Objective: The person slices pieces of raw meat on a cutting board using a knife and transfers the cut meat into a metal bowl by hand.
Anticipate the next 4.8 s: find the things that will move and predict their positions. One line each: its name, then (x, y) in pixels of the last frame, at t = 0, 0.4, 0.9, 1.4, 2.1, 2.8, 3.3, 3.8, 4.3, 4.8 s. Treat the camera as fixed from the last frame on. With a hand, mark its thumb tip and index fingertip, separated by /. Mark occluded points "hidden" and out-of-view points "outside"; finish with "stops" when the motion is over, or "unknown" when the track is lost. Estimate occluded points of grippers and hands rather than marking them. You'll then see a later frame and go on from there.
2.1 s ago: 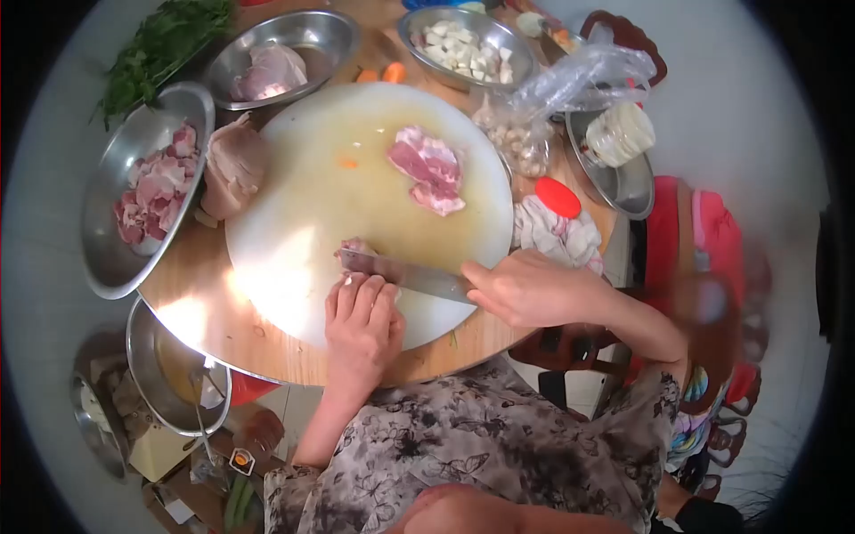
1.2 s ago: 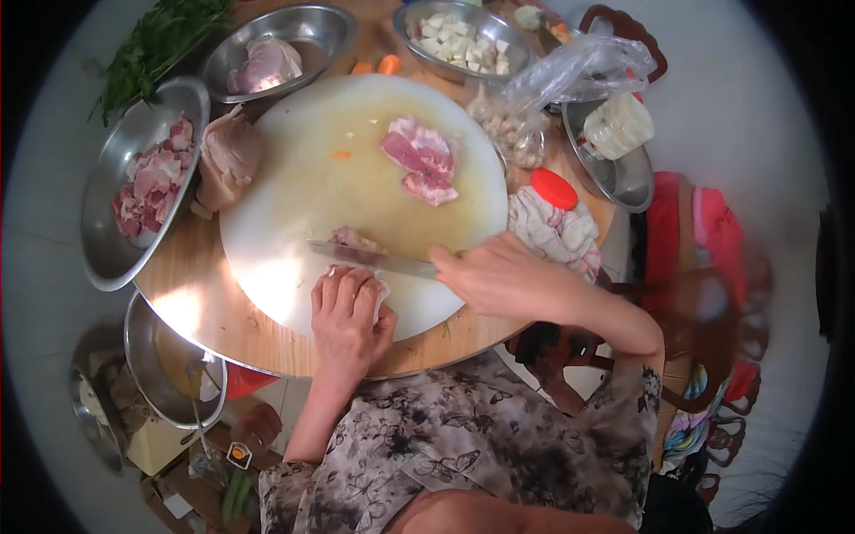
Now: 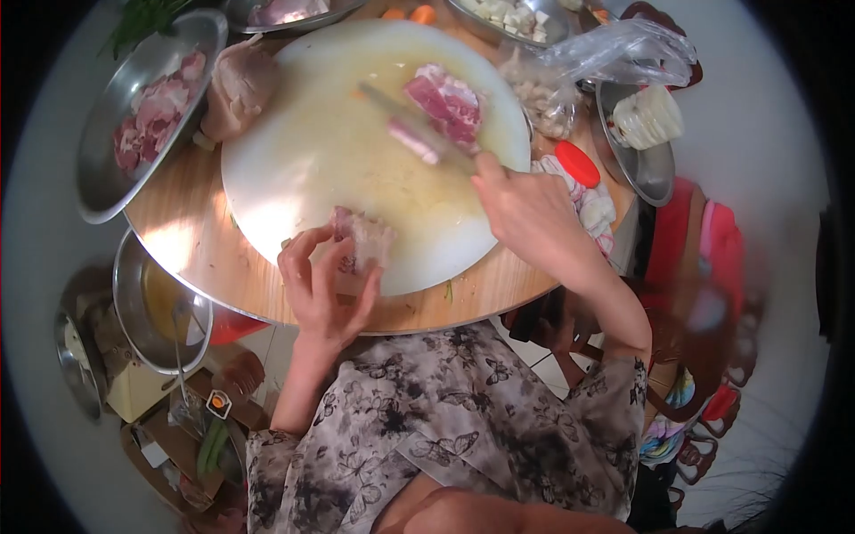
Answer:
steel cleaver with red handle: (430, 136) (401, 257) (395, 247) (344, 226) (296, 228) (436, 262) (333, 250) (539, 95) (553, 148) (549, 146)
small fatty pork piece: (358, 246) (358, 239) (359, 236) (369, 252) (347, 231) (356, 254) (369, 282) (364, 183) (461, 158) (377, 117)
small pork slice: (461, 136) (461, 136) (461, 136) (461, 136) (461, 136) (461, 136) (461, 136) (461, 136) (429, 124) (385, 110)
left hand: (368, 267)/(346, 240) (363, 259)/(353, 245) (363, 263)/(352, 247) (358, 261)/(358, 248) (357, 269)/(349, 254) (355, 292)/(353, 265) (371, 297)/(365, 287) (353, 190)/(361, 154) (465, 171)/(465, 131) (388, 114)/(385, 104)
right hand: (471, 191)/(486, 183) (485, 292)/(493, 281) (488, 269)/(480, 251) (436, 252)/(425, 233) (388, 251)/(357, 213) (539, 315)/(510, 276) (434, 283)/(419, 261) (545, 162)/(553, 154) (542, 186)/(535, 187) (541, 184)/(535, 186)

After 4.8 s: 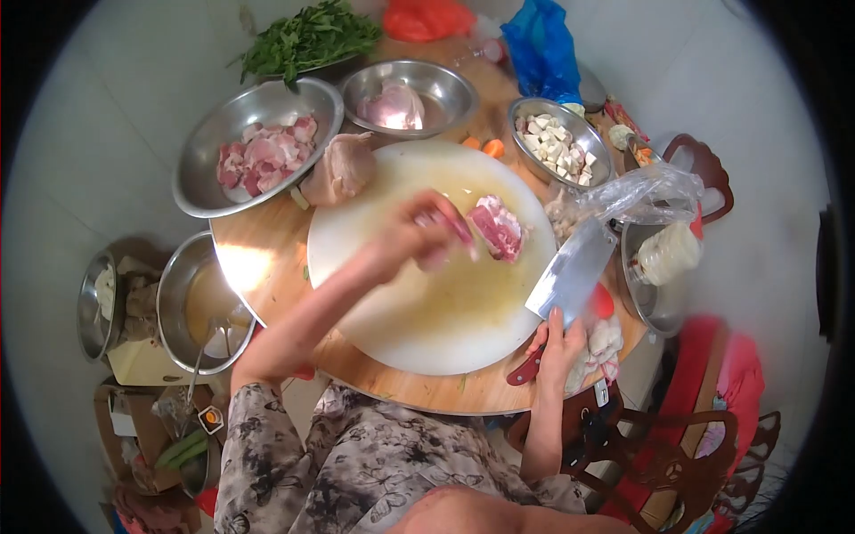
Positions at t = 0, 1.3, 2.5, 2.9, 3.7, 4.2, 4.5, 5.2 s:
steel cleaver with red handle: (572, 278) (474, 289) (476, 293) (476, 293) (476, 293) (476, 293) (462, 302) (482, 300)
large skin-on pork chunk: (341, 168) (341, 168) (341, 168) (341, 168) (341, 168) (341, 168) (350, 163) (407, 203)
left hand: (453, 233)/(453, 225) (395, 248)/(389, 247) (396, 257)/(393, 253) (397, 259)/(394, 254) (399, 261)/(393, 254) (343, 212)/(330, 195) (361, 189)/(323, 162) (464, 231)/(495, 213)
right hand: (557, 308)/(552, 309) (490, 338)/(513, 306) (478, 485)/(433, 487) (440, 490)/(401, 488) (552, 470)/(519, 490) (509, 324)/(522, 310) (512, 320)/(518, 319) (498, 353)/(515, 332)

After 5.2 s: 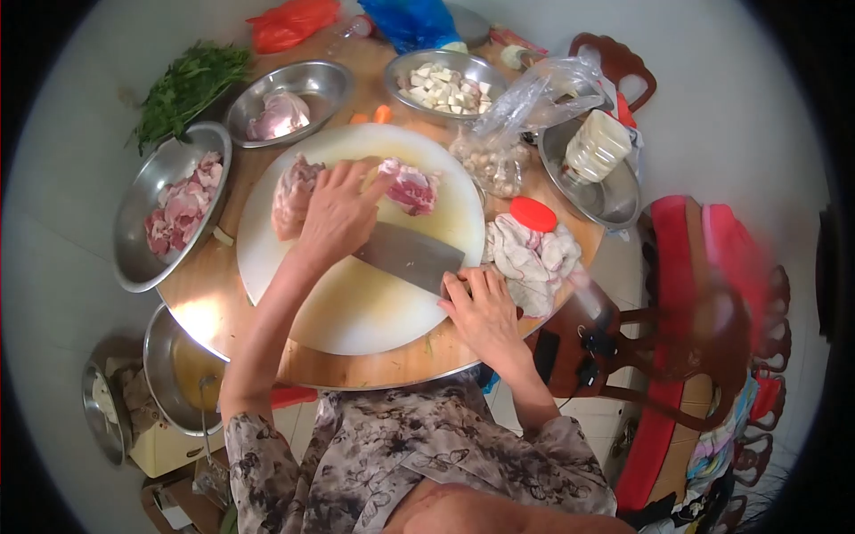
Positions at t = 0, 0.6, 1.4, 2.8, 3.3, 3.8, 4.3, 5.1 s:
steel cleaver with red handle: (414, 260) (517, 237) (444, 242) (420, 291) (412, 288) (335, 274) (422, 283) (454, 246)
pink pork slab: (407, 188) (409, 167) (393, 290) (360, 289) (363, 275) (356, 273) (361, 278) (358, 292)
left hand: (364, 202)/(384, 173) (405, 159)/(409, 165) (365, 290)/(390, 253) (373, 310)/(357, 287) (366, 297)/(367, 276) (361, 302)/(362, 282) (359, 298)/(360, 282) (339, 290)/(322, 276)
right hand: (446, 305)/(452, 279) (525, 292)/(524, 284) (477, 295)/(482, 284) (465, 316)/(461, 300) (492, 323)/(474, 299) (405, 285)/(397, 270) (485, 303)/(490, 290) (507, 282)/(519, 276)

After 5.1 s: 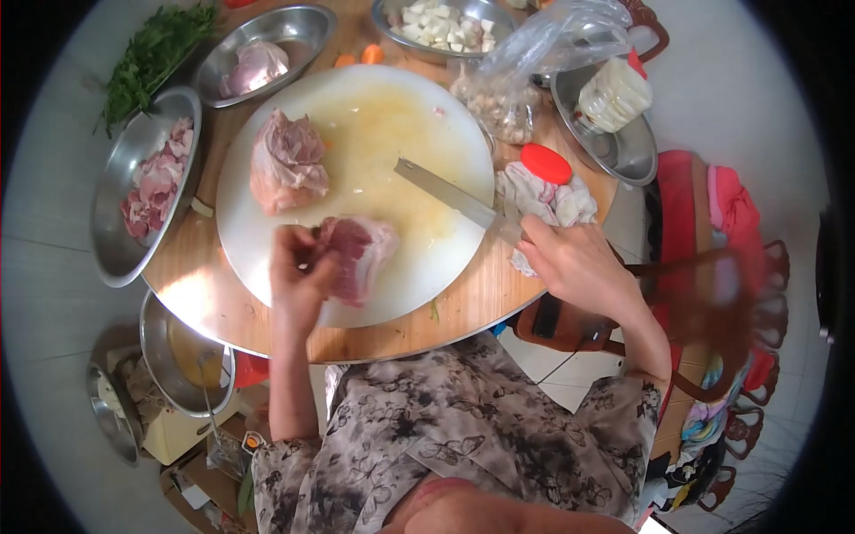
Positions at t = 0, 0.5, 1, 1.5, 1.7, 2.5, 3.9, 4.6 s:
steel cleaver with red handle: (461, 202) (428, 210) (356, 254) (408, 206) (453, 193) (415, 246) (328, 226) (451, 250)
pink pork slab: (353, 256) (335, 256) (335, 256) (316, 237) (297, 225) (386, 234) (377, 230) (388, 263)
left hand: (331, 258)/(311, 244) (364, 297)/(370, 287) (338, 271)/(316, 253) (309, 263)/(301, 235) (277, 211)/(290, 203) (365, 286)/(370, 262) (375, 275)/(379, 255) (367, 292)/(368, 264)
right hand: (525, 246)/(538, 239) (494, 253)/(504, 242) (456, 275)/(440, 259) (471, 243)/(481, 234) (507, 245)/(516, 236) (489, 278)/(495, 268) (415, 253)/(396, 230) (522, 281)/(525, 269)

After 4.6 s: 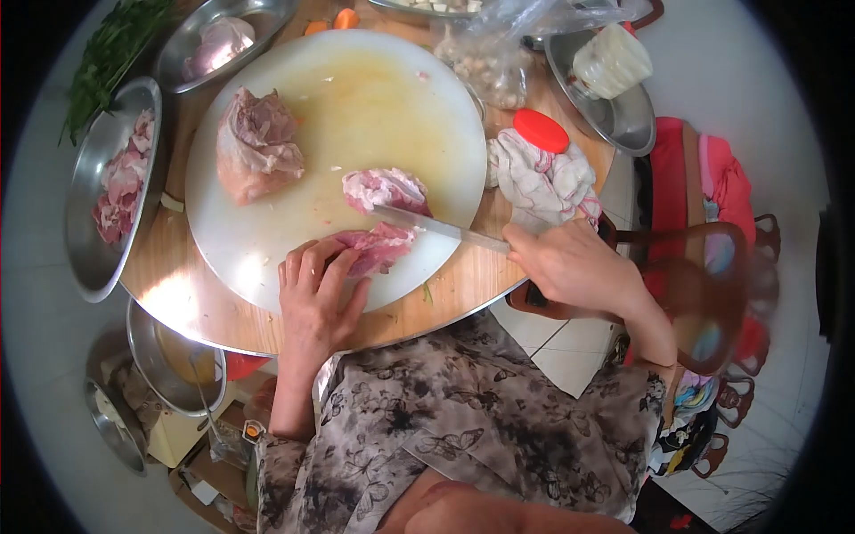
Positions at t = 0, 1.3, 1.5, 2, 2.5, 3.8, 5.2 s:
steel cleaver with red handle: (444, 230) (372, 261) (365, 249) (235, 238) (430, 238) (507, 196) (397, 245)
pink pork slab: (374, 248) (323, 237) (323, 234) (288, 216) (340, 216) hidden hidden
fat-streaked pork strip: (386, 191) (404, 146) (404, 146) (404, 146) (404, 146) (419, 153) (346, 248)
left hand: (353, 280)/(352, 251) (341, 272)/(316, 259) (344, 262)/(318, 248) (338, 269)/(325, 247) (262, 241)/(251, 219) (368, 161)/(412, 131) (356, 279)/(312, 244)
right hand: (522, 261)/(525, 249) (483, 279)/(463, 261) (474, 268)/(465, 249) (328, 245)/(310, 227) (519, 256)/(512, 235) (548, 245)/(556, 231) (499, 278)/(493, 260)

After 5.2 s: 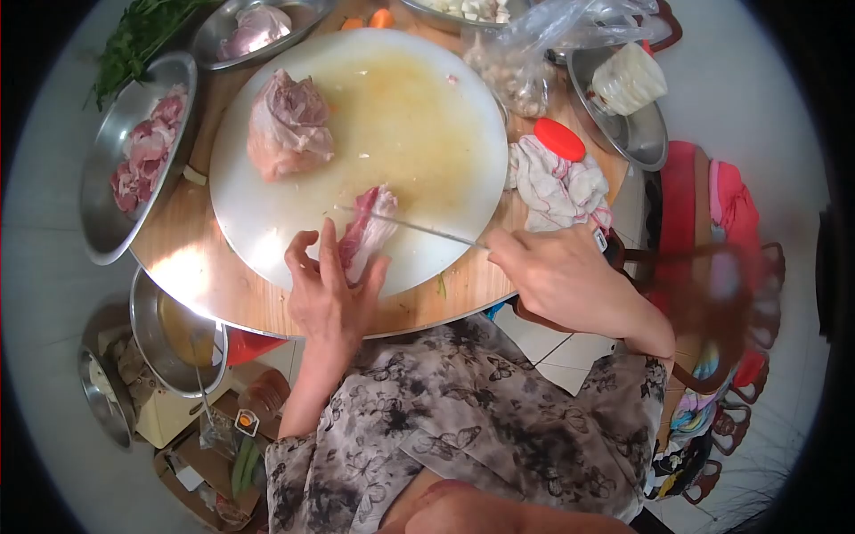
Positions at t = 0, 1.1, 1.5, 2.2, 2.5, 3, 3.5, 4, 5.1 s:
steel cleaver with red handle: (421, 228) (352, 203) (358, 209) (296, 200) (390, 218) (398, 156) (444, 245) (409, 198) (323, 243)
fat-streaked pork strip: (367, 232) (372, 218) (371, 217) (368, 210) (389, 242) (353, 251) (357, 244) (355, 250) (357, 238)
small red and white pork piece: hidden hidden hidden hidden (421, 207) (401, 197) (406, 196) (406, 181) (425, 163)
left hand: (375, 263)/(336, 223) (373, 243)/(379, 230) (370, 245)/(377, 229) (374, 259)/(378, 241) (371, 248)/(376, 234) (371, 267)/(355, 258) (382, 249)/(386, 236) (359, 268)/(355, 251) (354, 273)/(357, 255)
right hand: (517, 268)/(511, 250) (455, 245)/(441, 225) (455, 248)/(437, 224) (387, 232)/(376, 209) (472, 237)/(470, 220) (483, 243)/(502, 229) (542, 293)/(521, 261) (483, 237)/(489, 221) (428, 277)/(408, 248)

